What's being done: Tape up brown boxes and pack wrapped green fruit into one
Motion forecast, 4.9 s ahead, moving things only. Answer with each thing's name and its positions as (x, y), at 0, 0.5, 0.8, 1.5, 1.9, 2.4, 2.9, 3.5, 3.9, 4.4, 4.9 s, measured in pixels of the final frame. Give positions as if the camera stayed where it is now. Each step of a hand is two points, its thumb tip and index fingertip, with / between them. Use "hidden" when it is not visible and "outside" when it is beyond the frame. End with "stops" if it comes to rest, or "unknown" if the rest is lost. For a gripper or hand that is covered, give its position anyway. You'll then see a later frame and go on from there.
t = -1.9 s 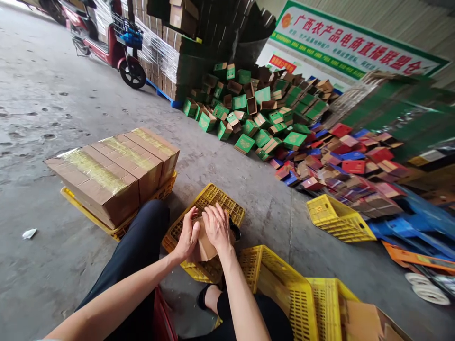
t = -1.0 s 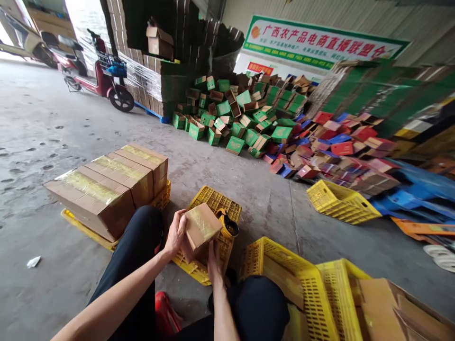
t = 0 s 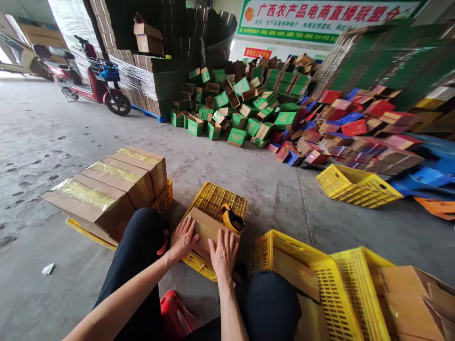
left hand: (197, 234)/(195, 221) (199, 238)/(193, 223) (201, 242)/(196, 225) (203, 242)/(202, 227) (203, 242)/(205, 230) (197, 237)/(197, 222) (202, 246)/(204, 231) (193, 238)/(186, 220) (192, 232)/(187, 217) stops
right hand: (212, 239)/(222, 231) (233, 246)/(234, 243) (233, 247)/(237, 241) (210, 242)/(215, 232) (209, 241)/(212, 230) (204, 244)/(209, 231) (208, 250)/(206, 239) (227, 257)/(233, 250) (232, 245)/(238, 240) (237, 244)/(235, 243) (235, 257)/(234, 252)

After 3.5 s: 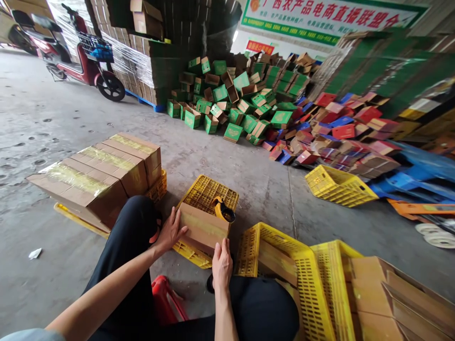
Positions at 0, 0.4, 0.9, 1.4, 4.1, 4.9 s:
right hand: (217, 244)/(223, 238) (222, 233)/(228, 230) (227, 233)/(226, 232) (225, 244)/(224, 240) (225, 252)/(225, 237) (196, 238)/(206, 222)

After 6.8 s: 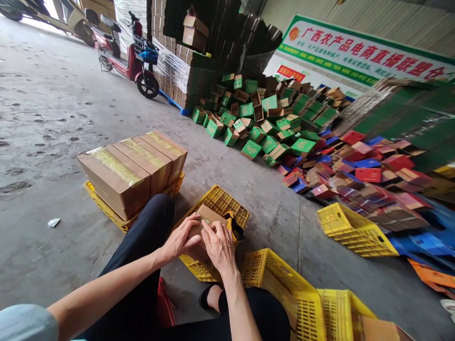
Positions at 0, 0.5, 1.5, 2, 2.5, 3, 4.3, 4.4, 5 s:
small brown taped cardboard box: (206, 233) (207, 233) (206, 235) (206, 236) (215, 241) (215, 250) (211, 246) stops
left hand: (199, 238)/(200, 226) (199, 234)/(204, 224) (197, 232)/(203, 226) (197, 231)/(200, 218) (196, 226)/(201, 220) (198, 236)/(200, 228) (216, 258)/(220, 246) (214, 256)/(217, 242) (198, 238)/(197, 220)
right hand: (204, 230)/(202, 219) (204, 238)/(207, 226) (223, 261)/(216, 246) (225, 259)/(218, 245) (206, 261)/(225, 245) (197, 247)/(197, 234) (220, 264)/(225, 257) (219, 262)/(224, 256) (216, 251)/(223, 247)

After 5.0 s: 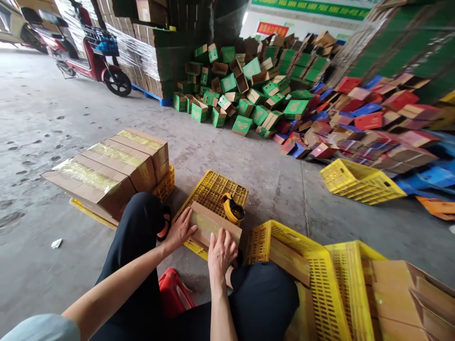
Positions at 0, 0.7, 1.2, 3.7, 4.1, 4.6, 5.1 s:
left hand: (195, 226)/(192, 209) (190, 223)/(193, 210) (191, 223)/(188, 208) (189, 215)/(190, 217) (192, 222)/(194, 211) (203, 239)/(208, 226) (204, 235)/(209, 226)
right hand: (215, 235)/(223, 229) (189, 221)/(191, 212) (230, 238)/(240, 239) (236, 236)/(233, 237) (223, 238)/(233, 231) (206, 239)/(214, 228) (207, 235)/(208, 224)

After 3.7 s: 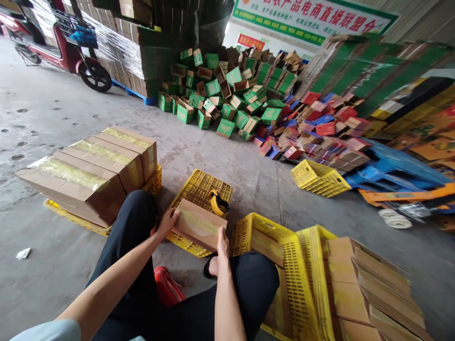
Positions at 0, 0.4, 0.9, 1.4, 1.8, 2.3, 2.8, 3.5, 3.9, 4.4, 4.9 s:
left hand: (180, 210)/(180, 211) (183, 216)/(184, 206) (194, 230)/(198, 218) (194, 227)/(199, 218) (195, 220)/(200, 210) (192, 219)/(191, 204) (197, 226)/(201, 217) (187, 218)/(183, 203) (193, 231)/(192, 216) (191, 228)/(194, 220) (194, 232)/(197, 224)
right hand: (223, 226)/(220, 227) (212, 227)/(220, 222) (197, 230)/(203, 220) (197, 226)/(197, 217) (198, 223)/(200, 211) (208, 222)/(218, 215) (197, 229)/(200, 217) (208, 226)/(217, 219) (207, 233)/(217, 227) (197, 233)/(199, 225) (197, 232)/(198, 225)

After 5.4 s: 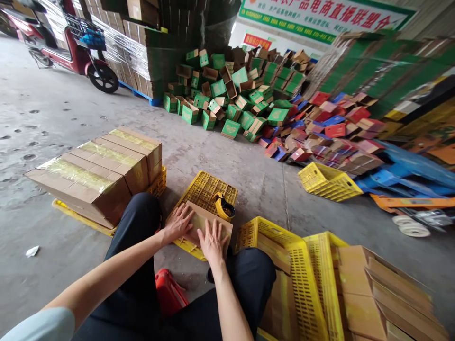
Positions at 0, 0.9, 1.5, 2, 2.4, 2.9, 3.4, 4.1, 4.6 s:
left hand: (193, 225)/(195, 213) (194, 229)/(197, 223) (199, 240)/(201, 226) (200, 234)/(204, 225) (194, 221)/(195, 212) (197, 227)/(193, 212) (201, 236)/(204, 225) (197, 224)/(197, 212) (200, 240)/(197, 220)
right hand: (199, 230)/(205, 220) (216, 241)/(215, 232) (207, 252)/(215, 237) (204, 235)/(201, 227) (209, 226)/(207, 219) (216, 235)/(223, 229) (205, 235)/(207, 223) (203, 233)/(203, 222) (208, 239)/(216, 230)

